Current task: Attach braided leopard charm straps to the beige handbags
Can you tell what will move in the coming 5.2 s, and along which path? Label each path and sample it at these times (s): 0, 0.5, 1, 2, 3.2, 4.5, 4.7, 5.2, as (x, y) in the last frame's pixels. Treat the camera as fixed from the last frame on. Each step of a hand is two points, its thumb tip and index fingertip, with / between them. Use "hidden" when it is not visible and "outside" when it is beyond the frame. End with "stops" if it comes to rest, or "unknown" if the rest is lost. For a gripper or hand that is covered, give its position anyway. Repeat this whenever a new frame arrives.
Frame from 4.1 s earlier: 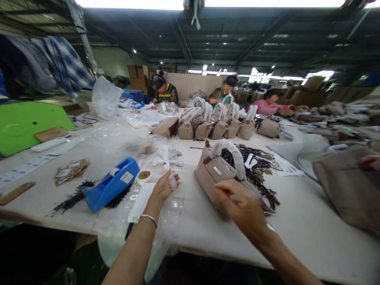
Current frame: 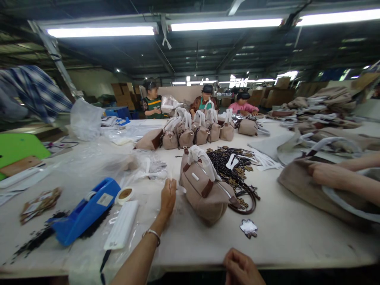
braided leopard charm strap: hidden hidden hidden hidden (275, 216) (241, 273) (238, 272) (228, 270)
small white string tag: (180, 188) (171, 182) (170, 175) hidden hidden hidden hidden hidden
left hand: (174, 180)/(174, 185) (172, 172)/(173, 175) (174, 175)/(170, 175) (246, 253)/(245, 266) (223, 228)/(225, 229) (236, 250)/(239, 255) (238, 252)/(236, 257) (235, 247)/(229, 255)
right hand: (222, 257)/(226, 270) (223, 257)/(226, 265) (225, 257)/(224, 262) (255, 280)/(244, 267) (273, 209)/(266, 205) (258, 267)/(249, 251) (255, 266)/(247, 255) (245, 255)/(238, 249)

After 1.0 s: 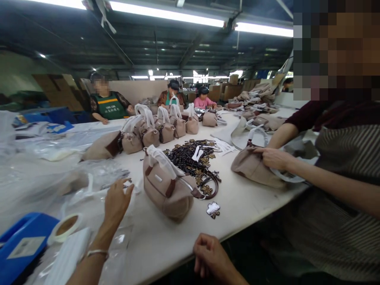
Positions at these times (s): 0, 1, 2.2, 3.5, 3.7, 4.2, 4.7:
braided leopard charm strap: hidden hidden (227, 196) (199, 265) (196, 265) (188, 267) (189, 263)
left hand: (134, 185)/(130, 184) (210, 237)/(210, 249) (188, 223)/(191, 223) (191, 246)/(197, 247) (192, 248)/(195, 251) (191, 243)/(190, 251) (187, 240)/(189, 244)
right hand: (194, 248)/(195, 253) (218, 257)/(209, 251) (224, 191)/(220, 189) (210, 253)/(208, 238) (209, 253)/(206, 242) (201, 246)/(198, 240) (194, 243)/(196, 244)

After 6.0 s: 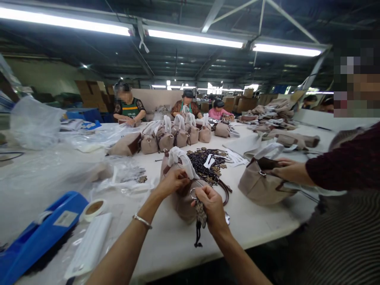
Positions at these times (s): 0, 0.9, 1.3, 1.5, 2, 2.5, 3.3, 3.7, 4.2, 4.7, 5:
beige handbag with white-wrapped handles: (183, 188) (175, 185) (173, 187) (172, 190) (174, 190) (174, 189) (176, 186) (179, 184) stops
braided leopard charm strap: (200, 215) (195, 203) (193, 203) (192, 204) (189, 210) (187, 210) (186, 208) (186, 202) (185, 199) (188, 198) (189, 200)
small white string tag: hidden hidden hidden hidden hidden hidden hidden hidden (199, 225) (213, 208) (207, 203)
left hand: (189, 182)/(188, 181) (191, 182)/(190, 185) (190, 185)/(190, 187) (190, 186)/(190, 187) (190, 187)/(190, 190) (189, 189)/(192, 189) (185, 195)/(185, 186) (188, 215)/(190, 201) (199, 222)/(198, 224) (190, 199)/(188, 197) (189, 199)/(188, 200)
right hand: (196, 186)/(198, 196) (197, 183)/(199, 190) (195, 183)/(197, 190) (196, 183)/(198, 190) (196, 184)/(196, 189) (190, 187)/(193, 190) (197, 190)/(195, 193) (202, 227)/(197, 208) (202, 225)/(200, 226) (203, 201)/(202, 204) (200, 196)/(199, 199)

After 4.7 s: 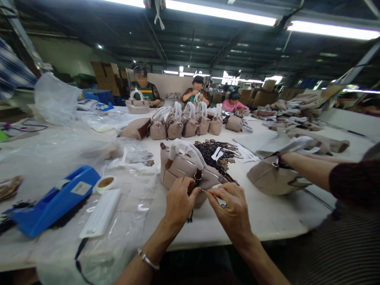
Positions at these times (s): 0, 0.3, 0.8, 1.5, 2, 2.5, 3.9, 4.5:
braided leopard charm strap: (195, 187) (195, 188) (190, 191) (190, 198) (194, 195) (195, 191) (190, 199) (189, 193)
small white string tag: (220, 201) (214, 194) (209, 194) (208, 193) (211, 193) (209, 194) hidden hidden
left hand: (196, 188)/(195, 186) (195, 188)/(193, 189) (197, 192)/(194, 187) (193, 186)/(194, 187) (190, 187)/(191, 191) (191, 186)/(192, 180) (190, 189)/(191, 189) (187, 181)/(188, 185)
right hand: (210, 193)/(209, 195) (208, 186)/(206, 189) (203, 187)/(200, 190) (201, 186)/(198, 188) (201, 187)/(197, 184) (200, 190)/(198, 193) (197, 186)/(195, 191) (200, 182)/(198, 177)

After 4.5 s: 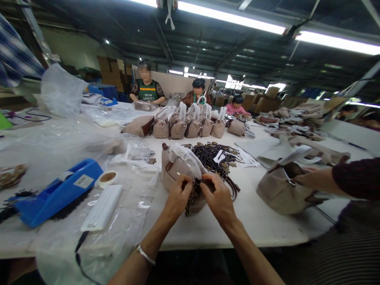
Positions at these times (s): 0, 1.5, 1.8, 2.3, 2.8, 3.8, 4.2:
beige handbag with white-wrapped handles: (186, 174) (186, 174) (186, 174) (186, 174) (184, 179) (182, 179) (187, 185)
braided leopard charm strap: (194, 194) (195, 201) (196, 202) (196, 202) (194, 203) (195, 184) (198, 186)
left hand: (191, 182)/(192, 186) (192, 187)/(195, 179) (195, 188)/(194, 181) (196, 189)/(198, 191) (194, 180)/(196, 182) (205, 192)/(209, 190) (206, 196)/(208, 201)
right hand: (204, 184)/(203, 179) (200, 188)/(196, 191) (201, 187)/(198, 191) (201, 188)/(199, 188) (206, 183)/(198, 180) (208, 181)/(210, 185) (214, 179)/(215, 182)

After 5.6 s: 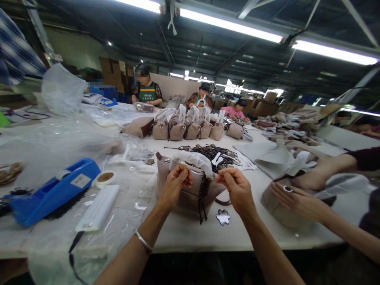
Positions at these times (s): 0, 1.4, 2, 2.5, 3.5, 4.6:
left hand: (189, 169)/(188, 174) (201, 179)/(203, 185) (198, 189)/(200, 193) (200, 190)/(200, 196) (200, 193)/(201, 198) unknown
right hand: (223, 173)/(221, 174) (220, 173)/(221, 176) (209, 194)/(209, 192) (203, 191)/(206, 192) (206, 190)/(209, 185) unknown

